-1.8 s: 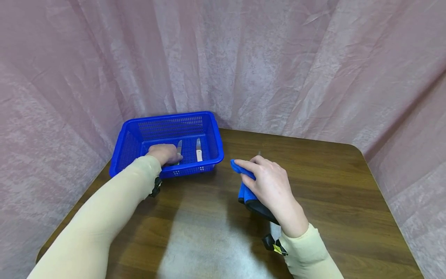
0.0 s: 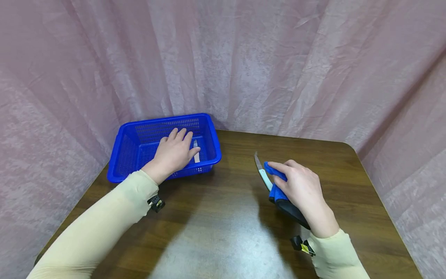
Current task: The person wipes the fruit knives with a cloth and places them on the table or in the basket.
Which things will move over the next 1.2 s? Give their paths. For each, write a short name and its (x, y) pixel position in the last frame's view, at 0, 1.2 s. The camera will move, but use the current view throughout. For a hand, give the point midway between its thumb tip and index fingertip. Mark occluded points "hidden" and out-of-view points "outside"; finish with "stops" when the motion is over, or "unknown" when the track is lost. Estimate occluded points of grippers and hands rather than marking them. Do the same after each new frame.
blue and black cloth: (280, 194) (298, 200)
left hand: (193, 140) (226, 153)
right hand: (269, 170) (289, 175)

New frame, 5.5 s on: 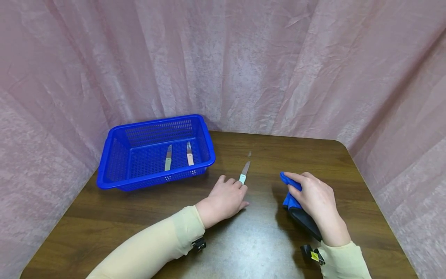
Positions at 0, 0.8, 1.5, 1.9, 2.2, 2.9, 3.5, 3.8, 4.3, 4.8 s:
blue and black cloth: (294, 203) (294, 203) (292, 203) (291, 203) (291, 202) (284, 194) (270, 188) (265, 187) (256, 189) (254, 190)
fruit knife with mint-blue handle: (242, 177) (244, 175) (245, 178) (243, 178) (243, 174) (239, 168) (236, 164) stops
left hand: (243, 197) (242, 183) (235, 180) (233, 181) (234, 178) (230, 171) (227, 167) stops
right hand: (285, 179) (285, 179) (283, 180) (282, 179) (283, 176) (274, 167) (259, 161) (254, 160) (244, 162) (243, 164)

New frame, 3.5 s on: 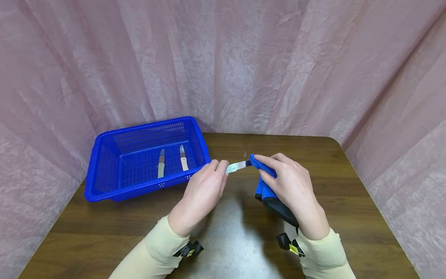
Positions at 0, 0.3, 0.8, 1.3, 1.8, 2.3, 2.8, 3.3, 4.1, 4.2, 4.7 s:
blue and black cloth: (268, 191) (263, 190) (254, 192) (252, 193) (254, 192) (257, 192) (260, 191) (263, 190) (267, 189) stops
right hand: (256, 163) (250, 163) (241, 165) (240, 167) (242, 166) (245, 164) (249, 162) (252, 161) (257, 160) (258, 159) (262, 159)

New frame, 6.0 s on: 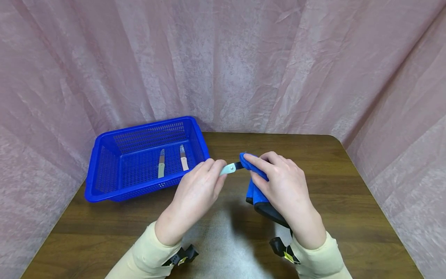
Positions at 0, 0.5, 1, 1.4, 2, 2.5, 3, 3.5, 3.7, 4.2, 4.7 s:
blue and black cloth: (259, 191) (255, 193) (253, 194) (254, 194) (259, 191) (265, 189) (268, 188) stops
right hand: (246, 163) (242, 166) (240, 168) (241, 168) (248, 163) (254, 160) (260, 158) (266, 156) (266, 156) stops

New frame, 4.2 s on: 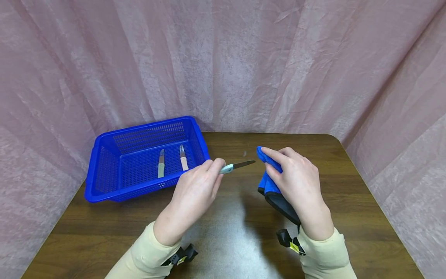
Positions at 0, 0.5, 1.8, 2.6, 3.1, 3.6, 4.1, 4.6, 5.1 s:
blue and black cloth: (271, 186) (270, 187) (254, 193) (253, 194) (256, 192) (260, 190) (264, 188) stops
right hand: (263, 155) (261, 156) (242, 167) (238, 169) (243, 165) (249, 161) (254, 159) (258, 157) (259, 156)

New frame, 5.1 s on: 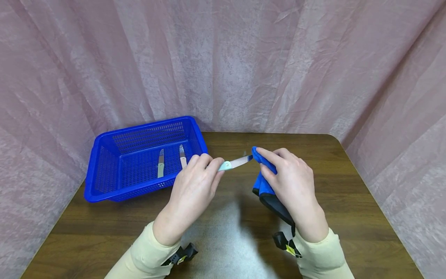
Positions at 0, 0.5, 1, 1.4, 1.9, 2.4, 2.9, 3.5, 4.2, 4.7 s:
blue and black cloth: (266, 186) (257, 191) (253, 193) (252, 194) (255, 192) (259, 191) (263, 189) stops
left hand: (221, 166) (222, 166) (222, 167) (222, 167) (221, 166) (221, 166) (221, 166) (221, 166) (219, 165) (212, 164)
right hand: (259, 155) (245, 162) (238, 168) (237, 169) (241, 166) (248, 161) (252, 159) (257, 157) stops

